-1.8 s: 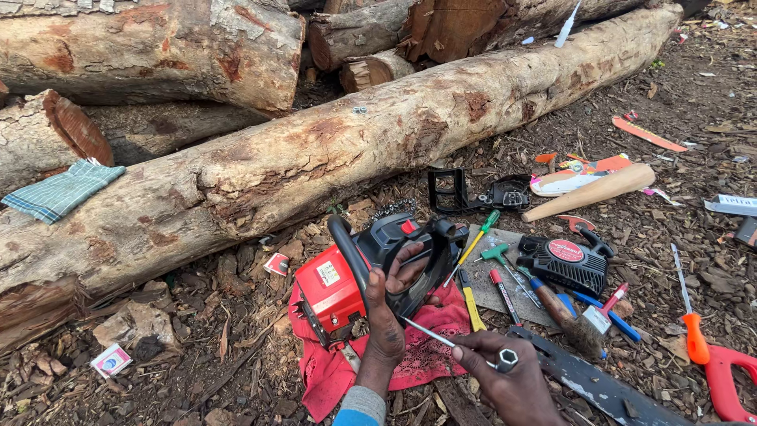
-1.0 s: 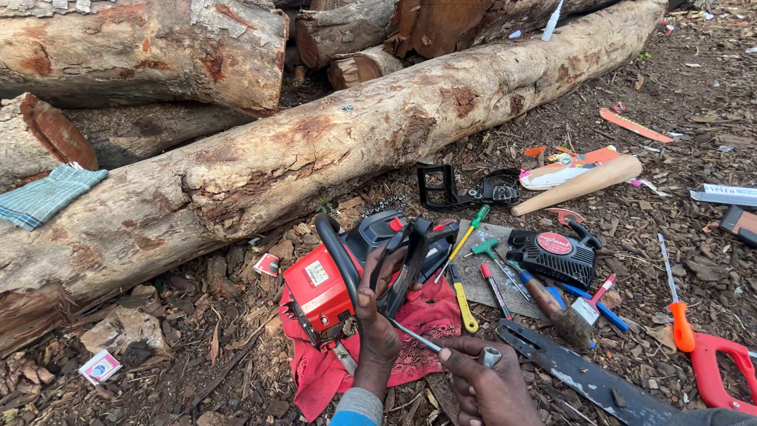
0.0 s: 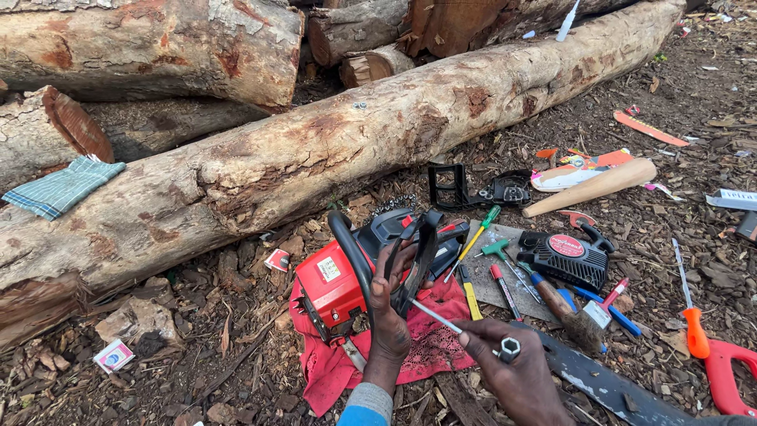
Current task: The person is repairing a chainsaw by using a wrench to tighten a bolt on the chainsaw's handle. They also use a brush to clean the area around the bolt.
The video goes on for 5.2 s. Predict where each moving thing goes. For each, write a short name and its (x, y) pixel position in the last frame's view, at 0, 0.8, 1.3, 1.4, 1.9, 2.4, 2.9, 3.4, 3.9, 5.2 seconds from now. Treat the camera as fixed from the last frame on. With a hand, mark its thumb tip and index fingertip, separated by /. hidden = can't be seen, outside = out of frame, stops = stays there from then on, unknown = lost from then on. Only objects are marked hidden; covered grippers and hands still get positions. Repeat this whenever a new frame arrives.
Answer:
silver socket wrench with screwdriver tip: (466, 334) (458, 352) (481, 325) (474, 328) (458, 345) (449, 349) (444, 357) (445, 356) (457, 332) (454, 348)
black plastic ring-shaped chainsaw cover: (413, 262) (369, 247) (388, 250) (407, 253) (404, 255) (397, 252) (395, 250) (400, 252) (423, 265) (407, 262)
left hand: (378, 285)/(403, 236) (318, 269)/(378, 223) (345, 265)/(396, 221) (366, 265)/(404, 223) (362, 273)/(396, 229) (336, 254)/(410, 227) (331, 259)/(407, 226) (346, 267)/(412, 229) (358, 268)/(418, 237) (349, 264)/(421, 234)
right hand: (460, 340)/(453, 328) (459, 361)/(454, 338) (488, 333)/(475, 318) (482, 335)/(470, 321) (459, 349)/(451, 351) (455, 361)/(450, 340) (447, 367)/(441, 342) (448, 368)/(443, 345) (457, 346)/(454, 323) (457, 362)/(451, 344)

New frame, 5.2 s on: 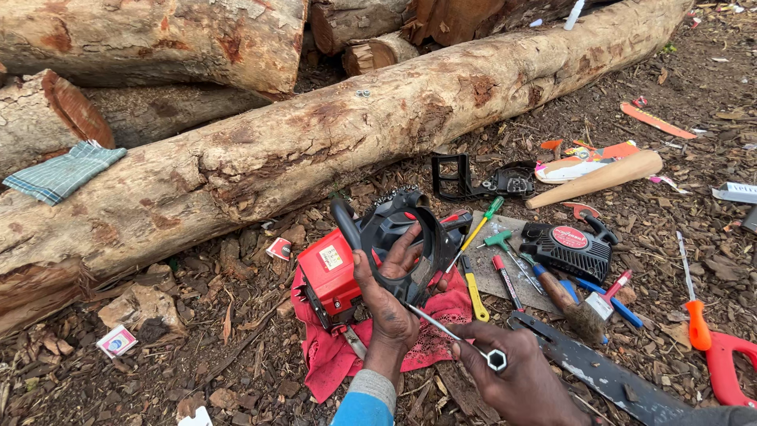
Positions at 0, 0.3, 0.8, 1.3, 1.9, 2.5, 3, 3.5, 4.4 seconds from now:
silver socket wrench with screwdriver tip: (455, 337) (460, 333) (459, 337) (458, 317) (471, 335) (472, 332) (467, 328) (460, 336) (451, 339)
black plastic ring-shaped chainsaw cover: (409, 252) (413, 256) (417, 257) (407, 251) (427, 255) (426, 258) (422, 257) (419, 255) (403, 249)
left hand: (351, 253)/(423, 224) (352, 252)/(433, 233) (353, 253)/(435, 236) (346, 253)/(422, 230) (384, 247)/(433, 232) (374, 244)/(441, 235) (359, 245)/(440, 233) (350, 253)/(435, 235) (343, 251)/(426, 226)
right hand: (458, 352)/(452, 333) (465, 345)/(457, 330) (459, 347)/(450, 328) (463, 337)/(455, 315) (478, 345)/(461, 328) (470, 341)/(464, 331) (470, 339)/(463, 325) (462, 345)/(457, 330) (459, 358)/(452, 335)

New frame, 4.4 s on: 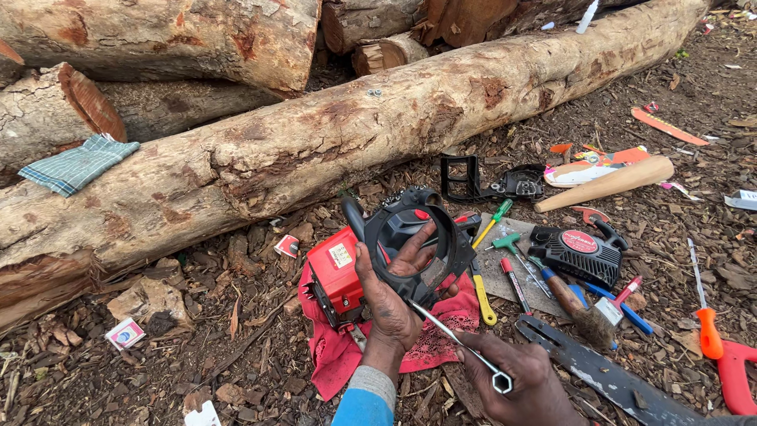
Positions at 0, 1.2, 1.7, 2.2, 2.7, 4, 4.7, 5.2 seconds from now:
silver socket wrench with screwdriver tip: (458, 341) (451, 329) (452, 345) (454, 339) (454, 335) (466, 326) (469, 332) (479, 328)
black plastic ring-shaped chainsaw cover: (412, 248) (415, 252) (414, 248) (416, 250) (418, 251) (443, 265) (443, 263) (421, 246)
left hand: (352, 249)/(435, 226) (361, 264)/(420, 224) (359, 257)/(427, 222) (356, 259)/(430, 222) (357, 257)/(433, 226) (394, 233)/(463, 260) (397, 232)/(466, 261) (354, 238)/(442, 228)
right hand: (466, 360)/(459, 336) (456, 348)/(457, 325) (460, 356)/(458, 336) (461, 349)/(460, 334) (461, 347)/(457, 327) (467, 337)/(466, 323) (477, 351)/(473, 331) (478, 331)/(473, 325)

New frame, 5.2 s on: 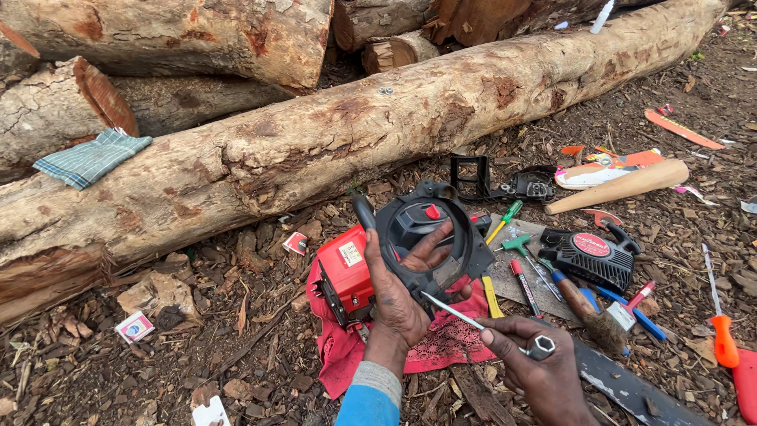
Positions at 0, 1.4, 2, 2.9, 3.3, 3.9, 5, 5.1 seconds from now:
silver socket wrench with screwdriver tip: (487, 330) (487, 328) (485, 330) (477, 341) (474, 340) (479, 339) (472, 311) (474, 317)
black plastic ring-shaped chainsaw cover: (431, 246) (452, 259) (452, 268) (454, 278) (453, 274) (454, 273) (439, 244) (440, 245)
left hand: (364, 237)/(452, 229) (400, 231)/(475, 250) (400, 235)/(479, 268) (407, 236)/(479, 281) (410, 238)/(473, 275) (412, 238)/(471, 273) (399, 219)/(462, 231) (397, 219)/(460, 230)
right hand: (487, 333)/(481, 327) (488, 337)/(484, 323) (490, 340)/(483, 324) (486, 353)/(476, 338) (484, 353)/(476, 339) (485, 354)/(477, 337) (479, 330)/(475, 314) (484, 333)/(476, 317)

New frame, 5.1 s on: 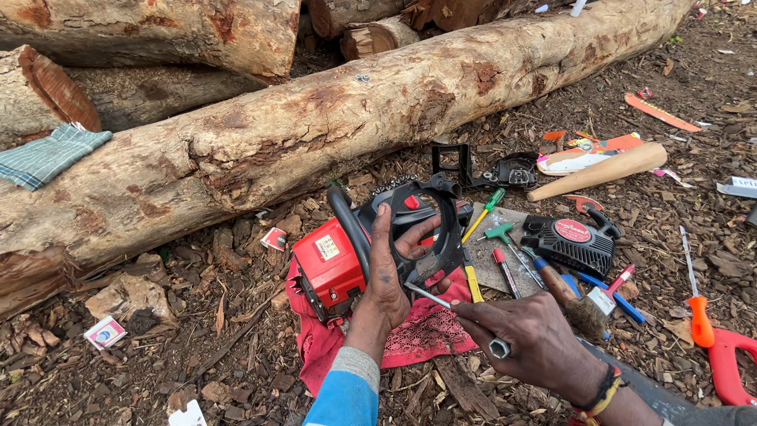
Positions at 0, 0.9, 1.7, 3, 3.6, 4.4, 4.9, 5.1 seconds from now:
silver socket wrench with screwdriver tip: (457, 309) (456, 316) (462, 319) (458, 304) (461, 311) (473, 306) (462, 321) (462, 313)
black plastic ring-shaped chainsaw cover: (421, 237) (432, 244) (444, 255) (423, 248) (415, 242) (432, 251) (420, 246) (421, 247)
left hand: (376, 212)/(442, 220) (391, 214)/(448, 229) (407, 224)/(463, 246) (365, 231)/(443, 236) (349, 233)/(438, 222) (382, 246)/(442, 230) (361, 243)/(436, 225) (358, 236)/(442, 231)
right hand: (466, 324)/(458, 308) (487, 347)/(456, 312) (477, 340)/(466, 327) (462, 321)/(458, 303) (462, 318)/(461, 304) (472, 313)/(466, 309) (466, 324)/(463, 319) (463, 323)/(461, 311)

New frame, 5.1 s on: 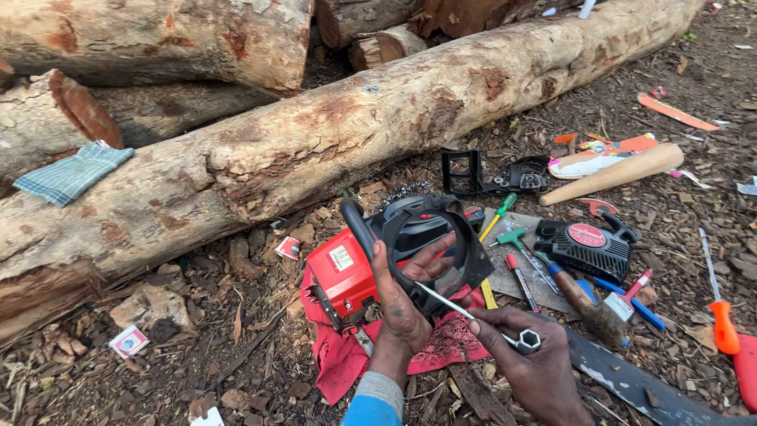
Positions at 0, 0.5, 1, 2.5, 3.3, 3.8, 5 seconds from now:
silver socket wrench with screwdriver tip: (475, 319) (476, 325) (478, 327) (476, 328) (479, 326) (479, 328) (592, 259)
black plastic ring-shaped chainsaw cover: (433, 254) (433, 253) (439, 259) (448, 263) (439, 257) (440, 258) (478, 260)
left hand: (371, 244)/(453, 238) (365, 236)/(462, 239) (378, 233)/(475, 251) (400, 240)/(470, 258) (369, 235)/(467, 246) (373, 233)/(469, 250) (472, 303)/(477, 293)
right hand: (477, 330)/(474, 318) (482, 339)/(481, 322) (485, 341)/(481, 321) (479, 341)/(476, 326) (484, 339)/(481, 320) (485, 344)/(481, 325) (604, 260)/(589, 244)

